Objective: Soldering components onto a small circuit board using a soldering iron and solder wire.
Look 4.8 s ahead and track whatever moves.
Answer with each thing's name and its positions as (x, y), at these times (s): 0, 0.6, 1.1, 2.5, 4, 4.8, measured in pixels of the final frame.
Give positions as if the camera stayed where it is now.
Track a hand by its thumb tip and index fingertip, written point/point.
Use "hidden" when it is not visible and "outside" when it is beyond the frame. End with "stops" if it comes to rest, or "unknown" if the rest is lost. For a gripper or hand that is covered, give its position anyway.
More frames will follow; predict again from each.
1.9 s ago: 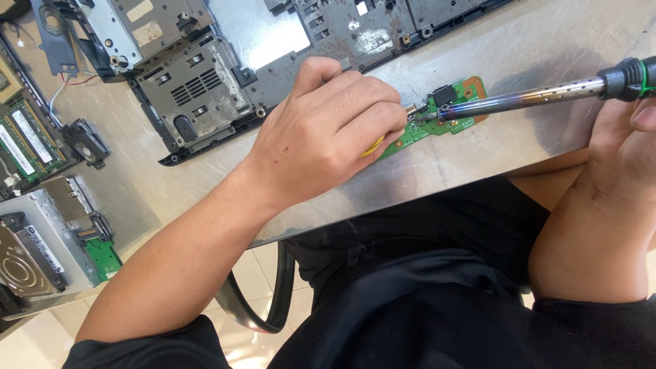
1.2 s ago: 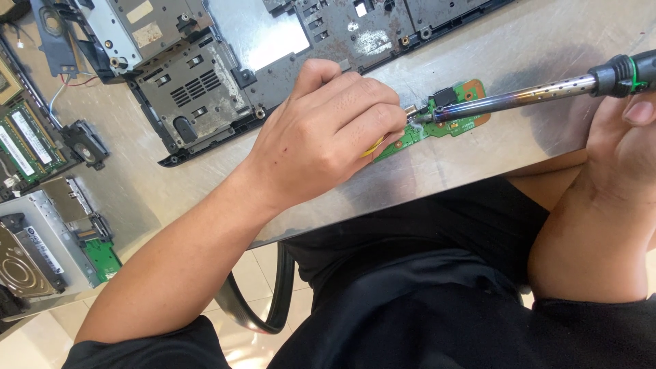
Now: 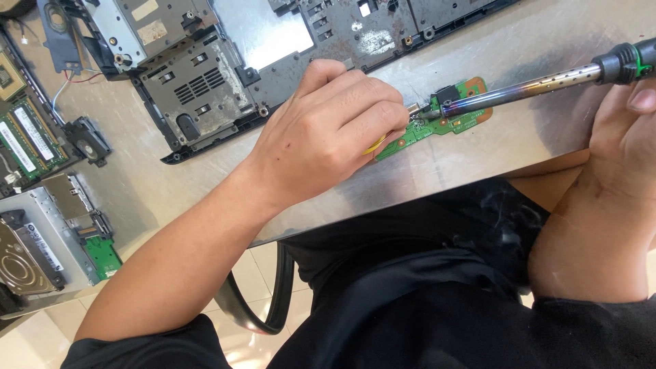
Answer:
yellow spool of solder wire: (375, 146) (375, 138) (376, 139) (373, 140) (373, 136) (366, 136)
right hand: (645, 86)/(653, 113) (635, 89)/(650, 115) (638, 79)/(648, 108) (631, 103)/(651, 106) (642, 66)/(648, 109) unknown

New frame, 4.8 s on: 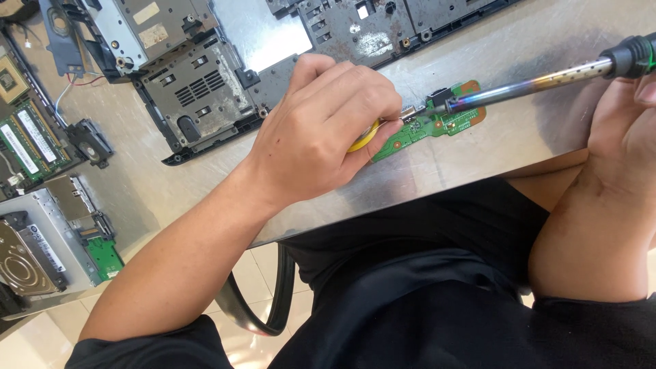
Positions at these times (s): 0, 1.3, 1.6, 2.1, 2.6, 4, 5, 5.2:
soldering iron with green and gray handle: hidden (562, 78) (560, 80) (557, 83) (560, 86) (579, 78) (562, 84) (560, 82)
left hand: (395, 110)/(393, 115) (392, 140)/(379, 129) (394, 140)/(381, 129) (392, 139)/(379, 127) (391, 139)/(380, 127) (394, 144)/(380, 128) stops

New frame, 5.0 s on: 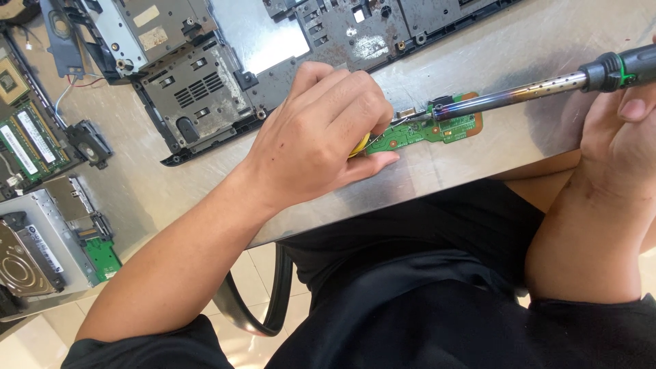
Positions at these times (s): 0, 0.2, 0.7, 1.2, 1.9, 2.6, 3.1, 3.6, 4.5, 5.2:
soldering iron with green and gray handle: (561, 84) (559, 83) (557, 84) (550, 80) (548, 74) stops
left hand: (393, 145)/(380, 129) (393, 146)/(380, 129) (400, 135)/(384, 125) (396, 125)/(385, 122) (401, 119)/(393, 114) (399, 121)/(391, 118) (398, 122)/(388, 117) (399, 125)/(390, 120) (399, 123)/(391, 117) (404, 120)/(394, 116)
right hand: outside/(644, 91) outside/(651, 41) outside/(642, 70) outside/(644, 32) outside/(648, 20) outside/(649, 21) outside/(645, 22) outside/(636, 21) outside/(641, 20) outside/(635, 26)

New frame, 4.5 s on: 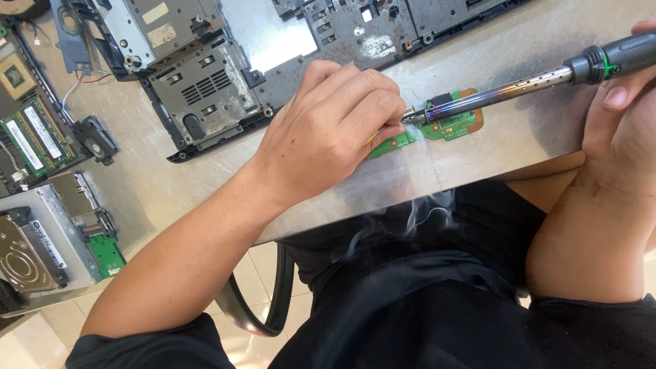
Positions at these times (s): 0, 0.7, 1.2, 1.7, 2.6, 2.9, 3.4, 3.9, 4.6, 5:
soldering iron with green and gray handle: (546, 79) (547, 77) (546, 78) (544, 80) (554, 61) (548, 60) (545, 53) (550, 51) (553, 46) (557, 46)
yellow spool of solder wire: (371, 138) hidden hidden (355, 138) (342, 142) (342, 142) (340, 139) stops
left hand: (402, 122)/(395, 116) (407, 119)/(397, 115) (403, 122)/(395, 115) (393, 127)/(384, 116) (372, 155)/(375, 118) (370, 154)/(377, 121) (374, 157)/(383, 122) (376, 150)/(380, 132) stops
right hand: outside/(639, 25) outside/(634, 30) outside/(637, 24) outside/(639, 26) outside outside outside outside outside outside

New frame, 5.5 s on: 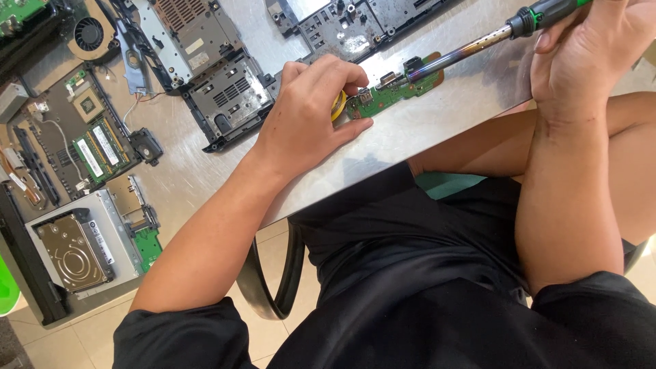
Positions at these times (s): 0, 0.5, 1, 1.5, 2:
soldering iron with green and gray handle: (495, 37) (493, 38) (493, 37) (493, 37) (522, 11)
left hand: (365, 119)/(367, 86) (366, 120)/(366, 86) (365, 120)/(365, 89) (364, 120)/(366, 87) (365, 129)/(364, 72)
right hand: outside outside outside outside outside/(598, 4)

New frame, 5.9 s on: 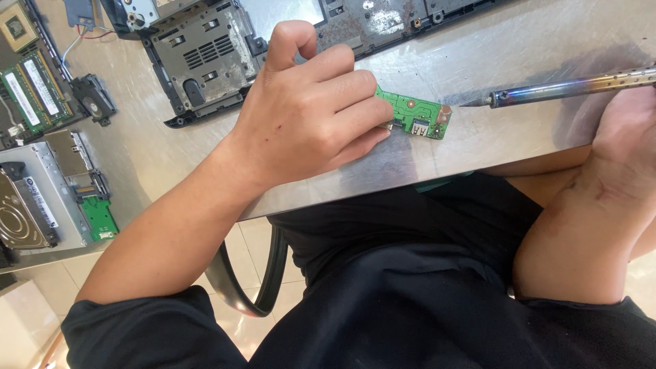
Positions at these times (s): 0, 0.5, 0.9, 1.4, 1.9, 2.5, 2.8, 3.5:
soldering iron with green and gray handle: hidden hidden hidden (594, 98) (595, 96) (602, 84) (594, 81) (575, 86)
yellow spool of solder wire: hidden hidden hidden hidden hidden (334, 123) (342, 141) hidden
small green circuit board: (392, 109) (392, 110) (391, 108) (386, 109) (381, 109) (377, 108) (388, 104) (392, 107)
left hand: (387, 107)/(379, 107) (397, 107)/(414, 79) (388, 125)/(373, 112) (381, 110)/(391, 85) (383, 126)/(399, 83) (371, 108)/(378, 74) (377, 114)/(370, 119) (384, 103)/(379, 109)

